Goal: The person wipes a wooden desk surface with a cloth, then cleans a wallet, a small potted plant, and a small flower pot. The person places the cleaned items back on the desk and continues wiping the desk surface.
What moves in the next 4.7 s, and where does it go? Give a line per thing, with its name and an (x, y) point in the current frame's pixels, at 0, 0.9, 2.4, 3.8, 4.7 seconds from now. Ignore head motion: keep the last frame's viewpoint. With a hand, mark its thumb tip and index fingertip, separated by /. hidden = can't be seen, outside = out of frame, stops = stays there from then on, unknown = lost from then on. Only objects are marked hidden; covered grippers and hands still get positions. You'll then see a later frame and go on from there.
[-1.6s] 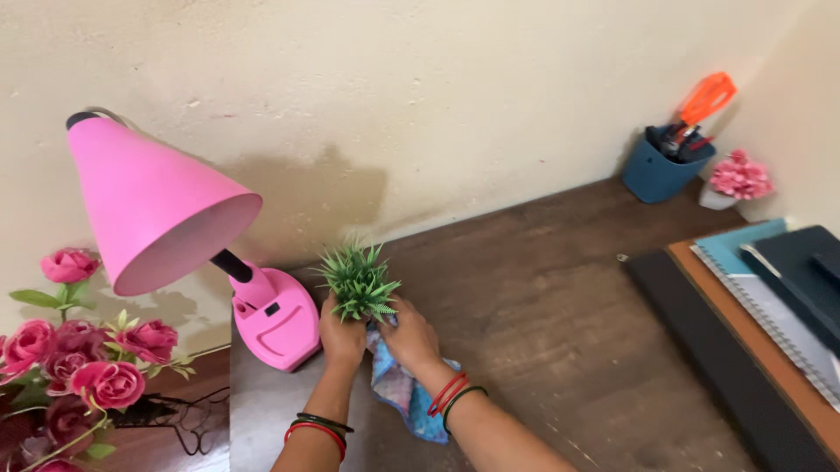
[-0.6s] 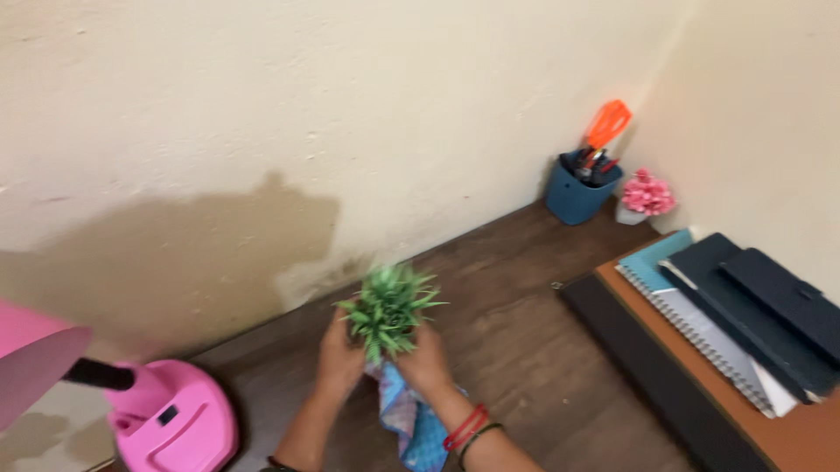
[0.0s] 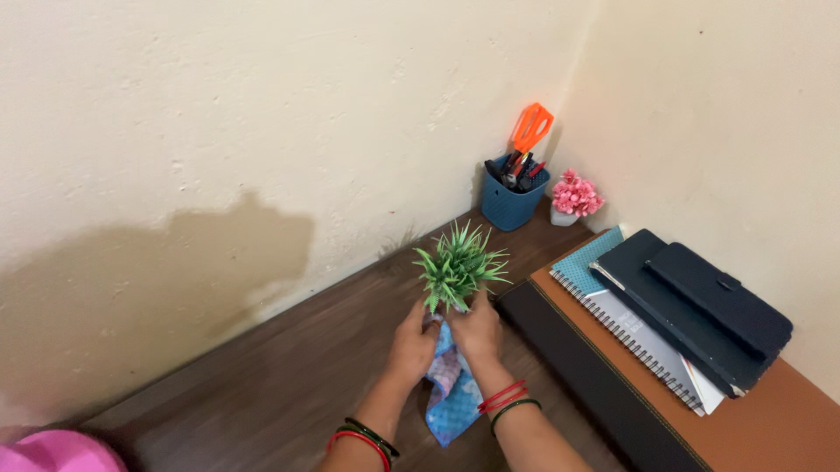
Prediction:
pink flowers in small white pot: (574, 199) (574, 199) (635, 255) outside outside
blue, pink and white cloth: (450, 385) (424, 398) (426, 400) outside outside
left hand: (436, 322)/(428, 291) (414, 341)/(401, 316) (415, 347)/(408, 323) outside outside
right hand: (442, 305)/(475, 279) (527, 226)/(588, 198) (594, 258)/(663, 261) outside outside

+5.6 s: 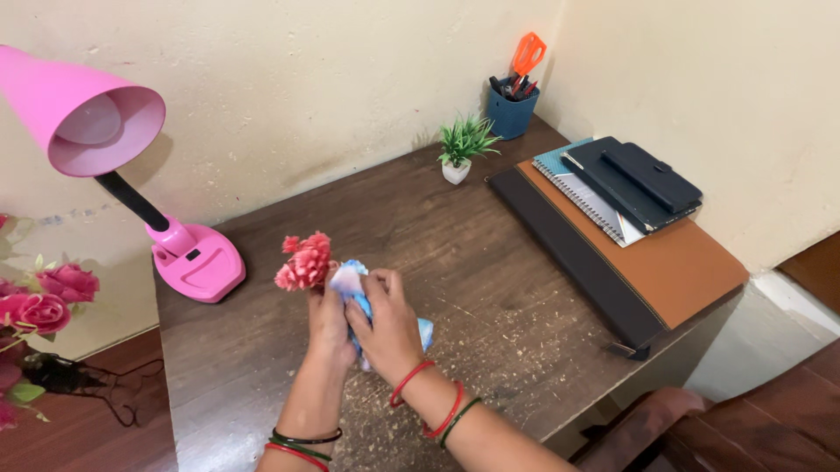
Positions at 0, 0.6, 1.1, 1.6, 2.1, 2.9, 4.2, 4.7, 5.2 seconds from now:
pink flowers in small white pot: (310, 265) (297, 271) (313, 253) (315, 245) (312, 239) (348, 230) (371, 253) (377, 248) (367, 220)
blue, pink and white cloth: (354, 291) (365, 302) (378, 324) (385, 302) (384, 295) (393, 295) (422, 242) (419, 242) (386, 242)
left hand: (331, 268)/(334, 263) (301, 261)/(326, 269) (351, 257)/(342, 255) (319, 262)/(326, 247) (324, 251)/(323, 238) (358, 250)/(346, 233) (368, 264)/(355, 242) (385, 269)/(356, 234) (374, 257)/(343, 222)
right hand: (350, 302)/(359, 284) (375, 308)/(362, 286) (374, 271)/(362, 283) (381, 270)/(378, 258) (389, 278)/(388, 251) (404, 253)/(392, 253) (435, 250)/(422, 221) (422, 262)/(412, 234) (396, 248)/(381, 224)

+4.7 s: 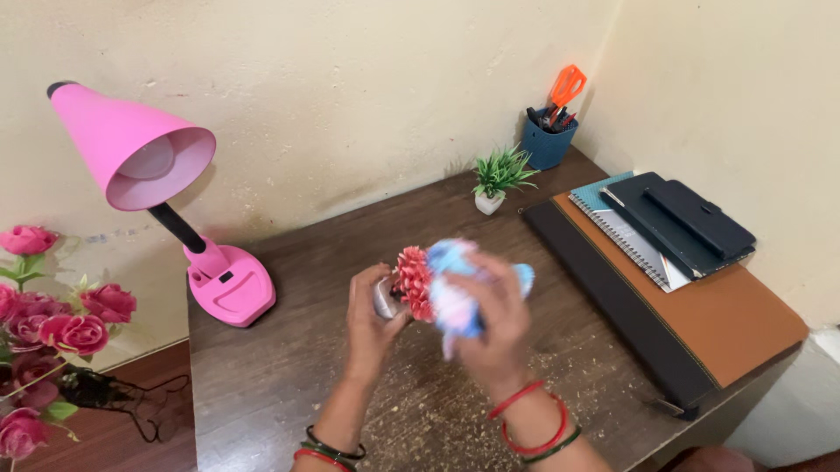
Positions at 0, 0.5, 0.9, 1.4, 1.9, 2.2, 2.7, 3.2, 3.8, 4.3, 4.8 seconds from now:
pink flowers in small white pot: (408, 286) (399, 257) (368, 251) (351, 257) (360, 255) (418, 264) (456, 251) (474, 237) (343, 239) (309, 253) (287, 256)
blue, pink and white cloth: (455, 288) (423, 287) (388, 308) (400, 332) (424, 320) (448, 314) stops
left hand: (415, 308)/(388, 271) (404, 295)/(375, 259) (359, 272)/(339, 257) (357, 270)/(340, 266) (345, 283)/(381, 253) (397, 285)/(422, 256) (435, 258)/(445, 250) (465, 262)/(447, 234) (346, 258)/(323, 244) (318, 268)/(293, 257) (301, 275)/(266, 261)
right hand: (458, 310)/(450, 282) (433, 295)/(419, 270) (395, 312)/(378, 284) (397, 315)/(383, 297) (446, 303)/(438, 273) (430, 297)/(431, 272) (439, 279)/(451, 252) (463, 255)/(478, 233) (362, 270)/(362, 239) (330, 285)/(323, 257) (319, 299)/(309, 264)

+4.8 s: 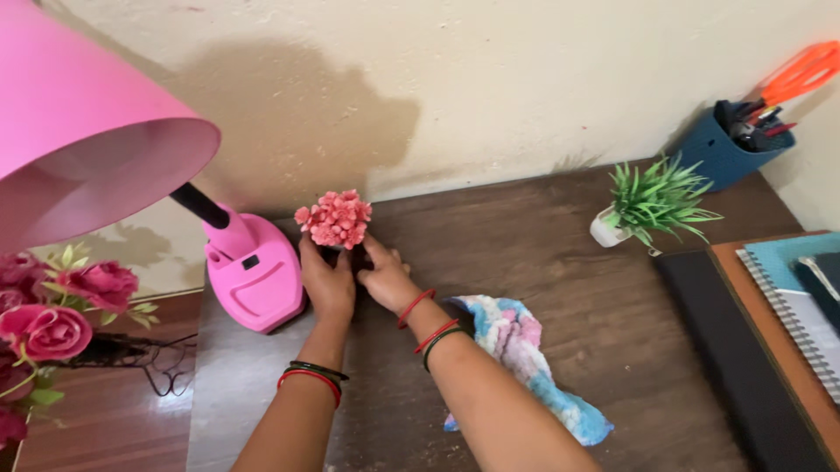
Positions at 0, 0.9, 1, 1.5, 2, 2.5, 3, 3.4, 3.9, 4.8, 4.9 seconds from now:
small green plant in white pot: (647, 206) (664, 202) (684, 202) outside (836, 186) outside stops
pink flowers in small white pot: (335, 224) (344, 203) stops
blue, pink and white cloth: (518, 357) (518, 357) (518, 357) (518, 357) (518, 357) (518, 357) (499, 414) outside outside outside outside
left hand: (347, 249)/(310, 223) (604, 243)/(619, 212) (615, 241)/(626, 204) (672, 245)/(667, 224) (655, 248)/(644, 225) (527, 297)/(519, 273) (492, 352)/(494, 341) outside/(547, 470) outside outside outside
right hand: (362, 276)/(359, 231) (614, 226)/(634, 220) (624, 223)/(639, 222) (769, 210)/(808, 207) (755, 214)/(785, 220) (573, 312)/(589, 284) (509, 376)/(511, 349) outside outside outside outside

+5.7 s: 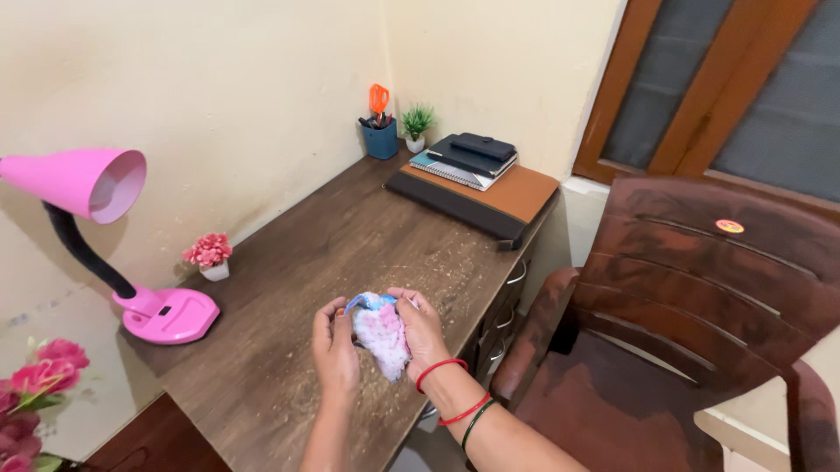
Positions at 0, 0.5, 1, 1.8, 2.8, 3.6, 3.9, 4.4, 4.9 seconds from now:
small green plant in white pot: (416, 127) (416, 127) (416, 127) (419, 134) (277, 224) (244, 263) (227, 269) (230, 269) (224, 264)
blue, pink and white cloth: (379, 333) (390, 253) (407, 204) (406, 202) (403, 195) stops
left hand: (343, 313)/(347, 301) (387, 234)/(383, 231) (402, 194)/(389, 183) (398, 186)/(392, 173) (302, 251)/(285, 246) (266, 289)/(250, 286) (255, 292)/(237, 296) (254, 298)/(238, 301) (249, 299)/(235, 294)
right hand: (398, 300)/(390, 292) (397, 231)/(391, 230) (420, 199)/(418, 194) (413, 166)/(418, 158) (305, 236)/(300, 234) (272, 269)/(267, 257) (254, 286)/(249, 253) (242, 295)/(231, 277) (232, 294)/(222, 286)

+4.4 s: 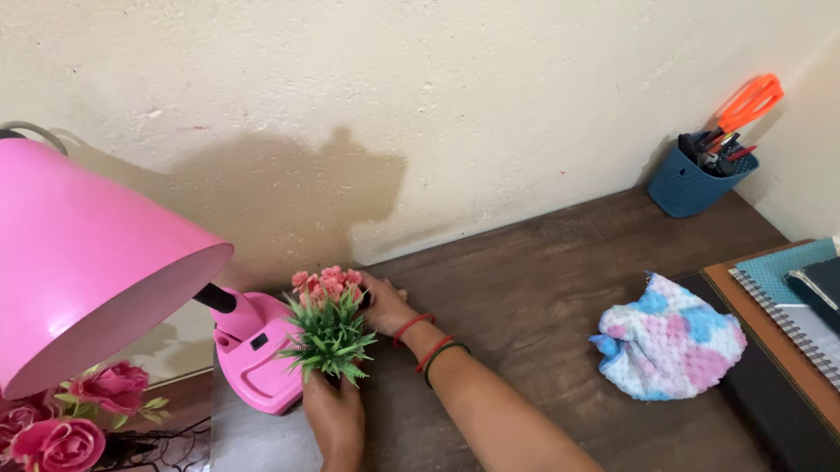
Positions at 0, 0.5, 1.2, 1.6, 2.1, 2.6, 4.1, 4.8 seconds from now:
small green plant in white pot: (328, 341) (325, 326) (344, 315) (326, 304) (324, 289) (324, 289) hidden hidden
pink flowers in small white pot: (329, 287) (319, 276) (333, 267) (359, 256) (438, 265) (567, 261) (628, 206) (639, 199)
left hand: (348, 364)/(328, 356) (342, 359)/(329, 342) (361, 345)/(338, 317) (343, 327)/(328, 316) (369, 325)/(329, 326) (505, 270)/(502, 249) (597, 228)/(592, 205) (605, 221)/(607, 210)
right hand: (345, 317)/(345, 280) (336, 301)/(334, 275) (335, 262)/(312, 272) (358, 285)/(365, 247) (426, 288)/(444, 260) (535, 285)/(557, 249) (662, 219)/(714, 206) (693, 197)/(726, 182)

